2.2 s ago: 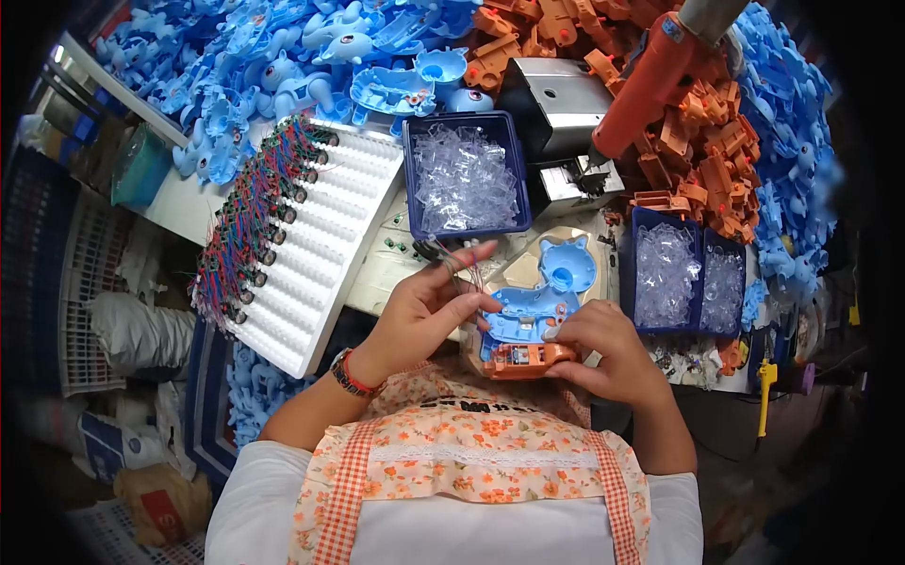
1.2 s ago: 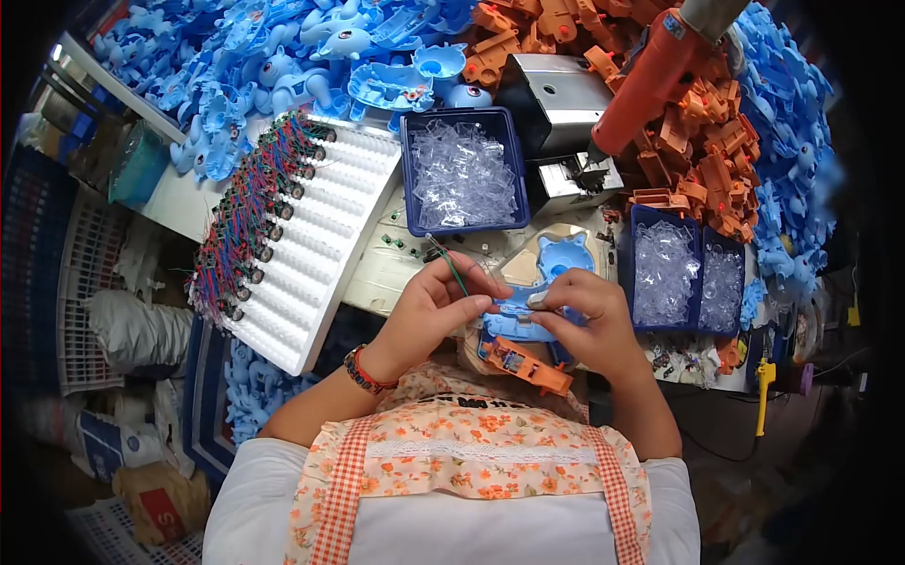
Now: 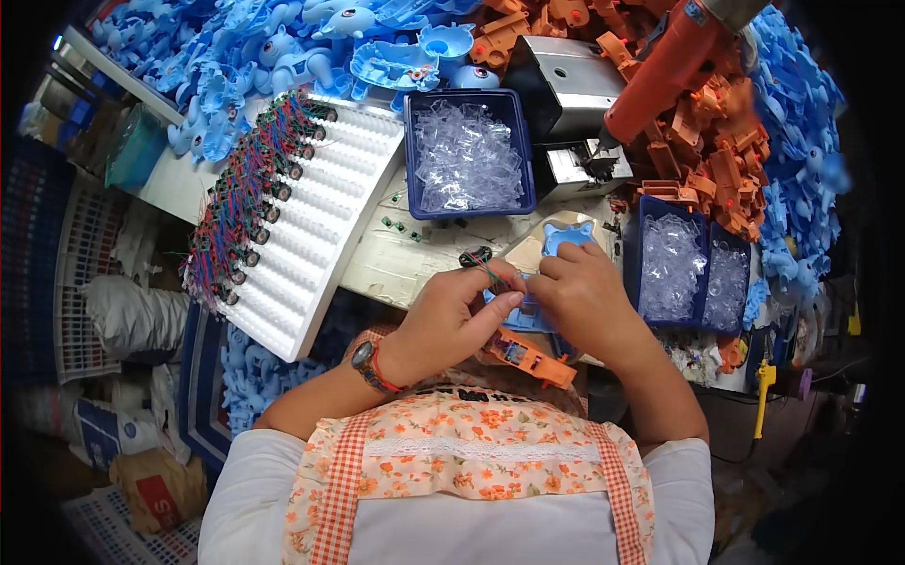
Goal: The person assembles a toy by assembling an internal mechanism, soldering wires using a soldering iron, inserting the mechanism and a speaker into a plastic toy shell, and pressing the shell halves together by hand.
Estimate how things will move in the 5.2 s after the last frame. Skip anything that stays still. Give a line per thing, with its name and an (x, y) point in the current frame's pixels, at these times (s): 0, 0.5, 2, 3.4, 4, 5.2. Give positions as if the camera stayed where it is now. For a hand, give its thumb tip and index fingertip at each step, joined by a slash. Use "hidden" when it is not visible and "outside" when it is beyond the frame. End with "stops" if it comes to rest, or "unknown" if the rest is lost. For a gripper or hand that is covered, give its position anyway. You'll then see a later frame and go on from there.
orange plastic mechanism box: (532, 357) (531, 358) (532, 307) (540, 302) (536, 303) (547, 303)
small round speaker with wires: (475, 257) (477, 254) (489, 249) (490, 240) (526, 221) (586, 262)
blue pony shell half, hollow: (534, 294) (534, 294) (534, 294) (534, 294) (534, 294) (551, 286)
beige assembly jig: (530, 266) (530, 266) (530, 266) (530, 266) (530, 266) (575, 303)
left hand: (513, 296)/(516, 291) (507, 301)/(519, 280) (517, 256)/(530, 225) (517, 327)/(538, 216) (543, 297)/(550, 255) (534, 309)/(549, 295)
right hand: (543, 297)/(538, 290) (538, 293)/(528, 282) (556, 335)/(539, 313) (589, 300)/(594, 269) (568, 309)/(567, 291) (591, 275)/(586, 256)

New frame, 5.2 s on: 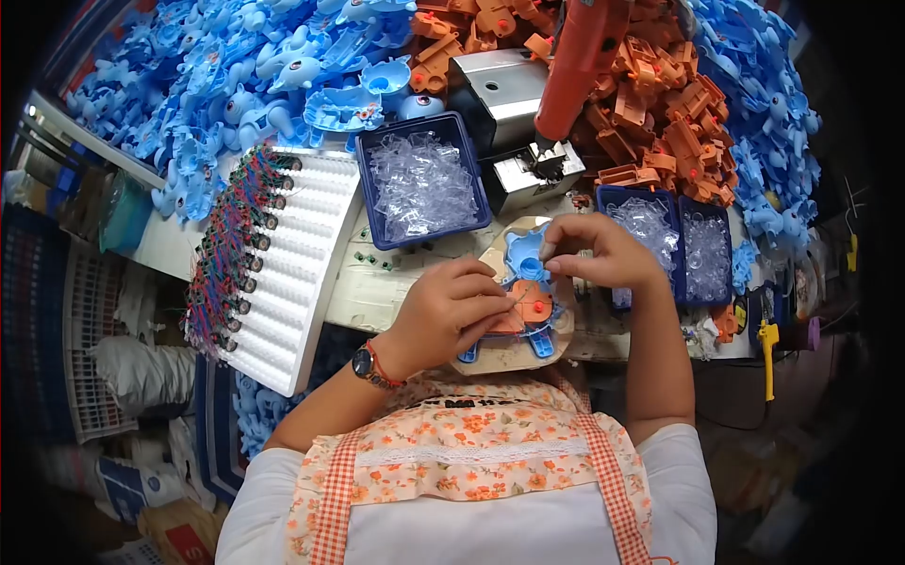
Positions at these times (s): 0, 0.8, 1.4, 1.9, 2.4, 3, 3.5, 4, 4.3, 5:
blue pony shell half, hollow: (519, 291) (526, 286) (515, 290) (498, 286) (498, 287) (497, 289) (494, 290) (496, 289) (510, 292) (516, 288)
beige assembly jig: (516, 305) (516, 299) (509, 305) (495, 305) (499, 300) (495, 301) (494, 301) (497, 301) (508, 305) (509, 305)
left hand: (500, 316)/(511, 300) (504, 334)/(509, 312) (449, 312)/(464, 281) (444, 294)/(447, 286) (442, 296)/(450, 281) (449, 315)/(455, 304) (459, 326)/(451, 293) (461, 323)/(450, 278) (463, 323)/(458, 286) (474, 313)/(473, 286)
right hand: (552, 274)/(545, 256) (545, 270)/(544, 260) (548, 288)/(533, 269) (527, 291)/(534, 284) (459, 321)/(463, 282) (475, 326)/(473, 315) (477, 322)/(473, 318) (488, 324)/(473, 313) (542, 310)/(541, 289) (552, 326)/(562, 319)

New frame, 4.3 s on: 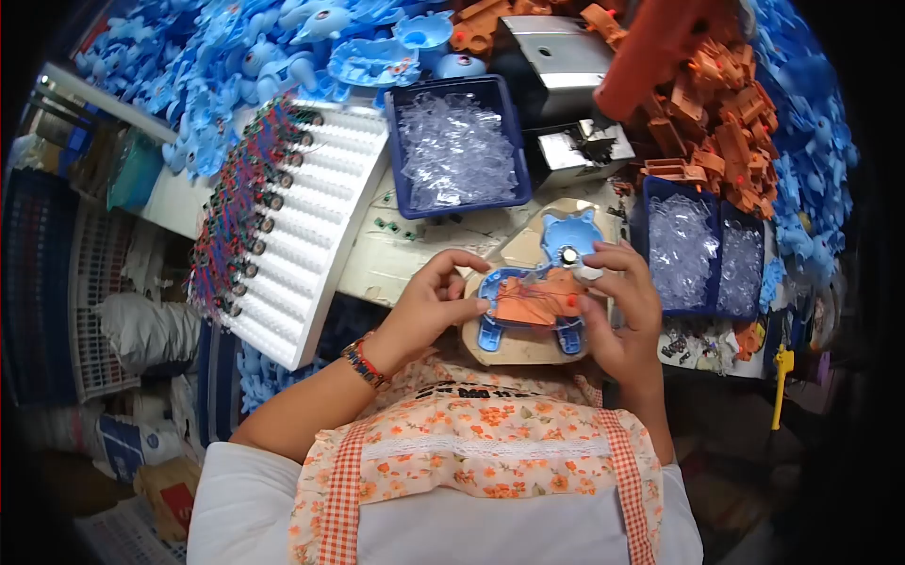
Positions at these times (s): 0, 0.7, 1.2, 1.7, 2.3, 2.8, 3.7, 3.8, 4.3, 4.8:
left hand: (489, 309)/(488, 267) (505, 301)/(508, 271) (526, 261)/(522, 257) (524, 265)/(527, 248) (521, 285)/(528, 245) (518, 292)/(546, 266) (519, 314)/(547, 295) (524, 311)/(551, 295) (528, 335)/(556, 310) (542, 329)/(551, 312)
right hand: (578, 305)/(581, 283) (587, 325)/(599, 319) (546, 356)/(579, 329) (543, 304)/(558, 300) (549, 301)/(560, 291) (553, 302)/(560, 296) (560, 334)/(575, 317) (560, 331)/(572, 316) (560, 363)/(578, 342) (560, 371)/(568, 350)

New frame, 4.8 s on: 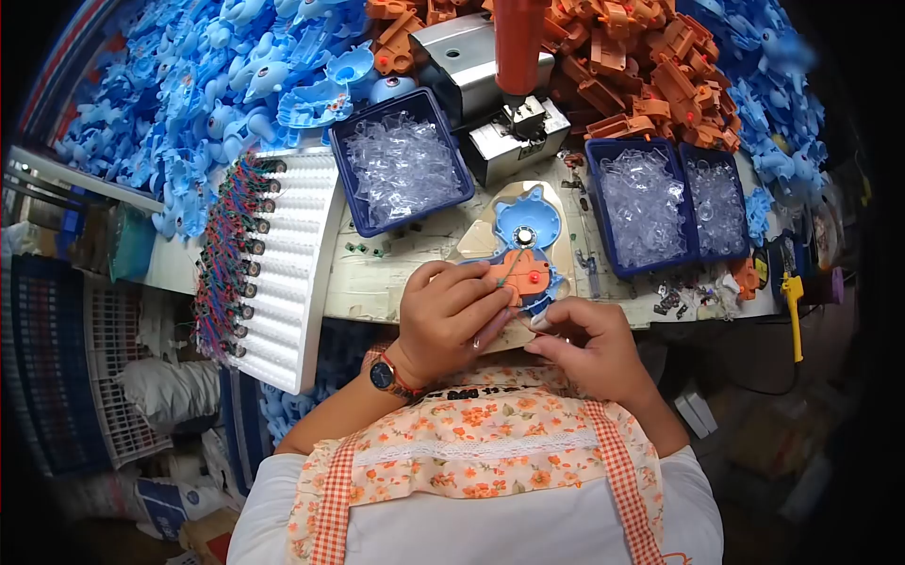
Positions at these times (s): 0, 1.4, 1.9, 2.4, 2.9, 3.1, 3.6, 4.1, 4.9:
left hand: (507, 311)/(508, 292) (501, 313)/(527, 296) (507, 322)/(531, 302) (510, 324)/(530, 305) (508, 324)/(532, 304) (502, 325)/(531, 296) (483, 326)/(517, 280) (482, 327)/(511, 281) (474, 328)/(493, 270)
right hand: (535, 348)/(538, 326) (568, 283)/(566, 274) (565, 291)/(565, 277) (563, 286)/(569, 277) (562, 286)/(564, 279) (563, 287)/(565, 280) (565, 287)/(569, 281) (555, 326)/(565, 303) (495, 342)/(492, 329)

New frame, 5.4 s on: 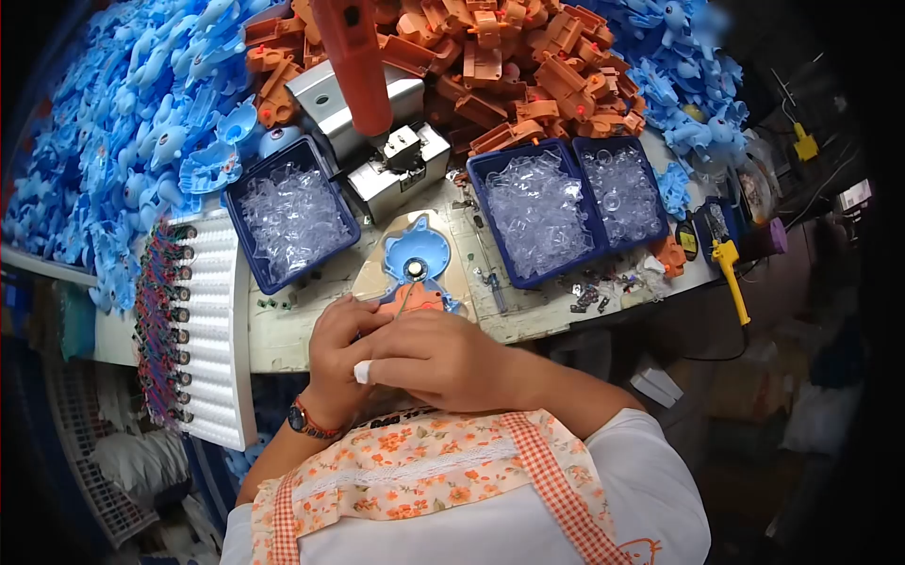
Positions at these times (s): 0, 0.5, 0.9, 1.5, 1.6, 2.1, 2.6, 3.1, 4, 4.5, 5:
blue pony shell half with pink eye: hidden hidden hidden hidden hidden hidden hidden (700, 91) (239, 328) (328, 323) (346, 325)
small clear plastic piece: hidden (612, 204) (479, 316) (452, 315) (451, 314) (451, 313) hidden hidden hidden hidden hidden
left hand: (398, 352)/(400, 330) (395, 343)/(401, 330) (395, 343)/(402, 327) (396, 344)/(400, 328) (396, 344)/(401, 328) (397, 347)/(407, 331) (366, 356)/(391, 322) (385, 339)/(391, 310) (227, 347)/(250, 305) (339, 359)/(328, 330) (357, 366)/(347, 336)
right hand: (394, 368)/(379, 364) (618, 211)/(616, 201) (498, 318)/(496, 301) (460, 326)/(459, 314) (461, 326)/(459, 315) (467, 322)/(470, 309) (668, 105)/(671, 93) (685, 81)/(688, 81) (423, 373)/(405, 371) (381, 370)/(371, 363) (368, 361)/(359, 356)

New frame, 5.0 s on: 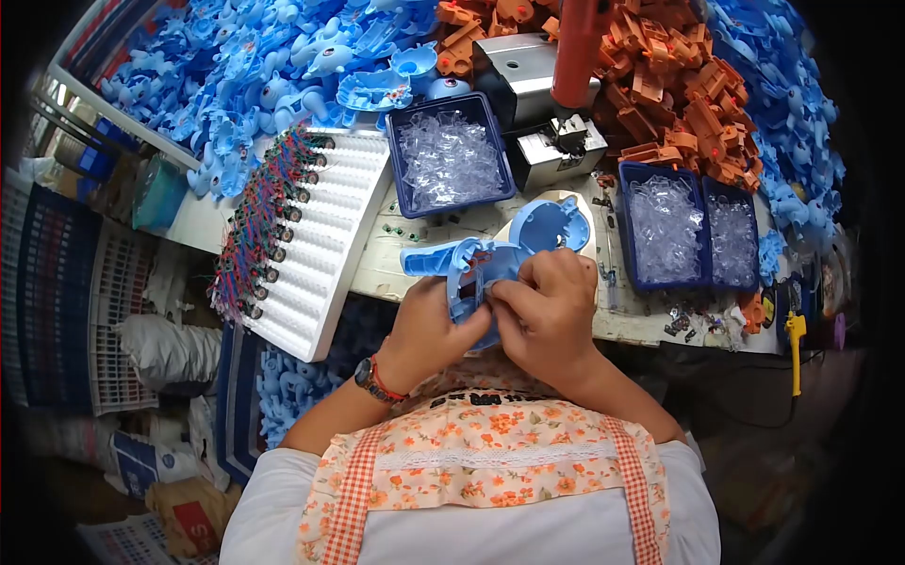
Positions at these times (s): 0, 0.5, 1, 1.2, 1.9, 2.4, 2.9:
blue pony shell half with pink eye: (488, 264) (500, 237) (503, 239) (514, 246) (535, 259) stops
left hand: (484, 306)/(484, 276) (480, 280)/(473, 249) (501, 302)/(524, 282) (517, 322)/(526, 294) (481, 303)/(489, 253) (481, 303)/(494, 247) (483, 304)/(495, 247)
right hand: (501, 302)/(498, 293) (536, 279)/(547, 248) (551, 256)/(541, 225) (561, 271)/(547, 244) (568, 323)/(567, 290) (553, 322)/(569, 267) (551, 327)/(566, 270)

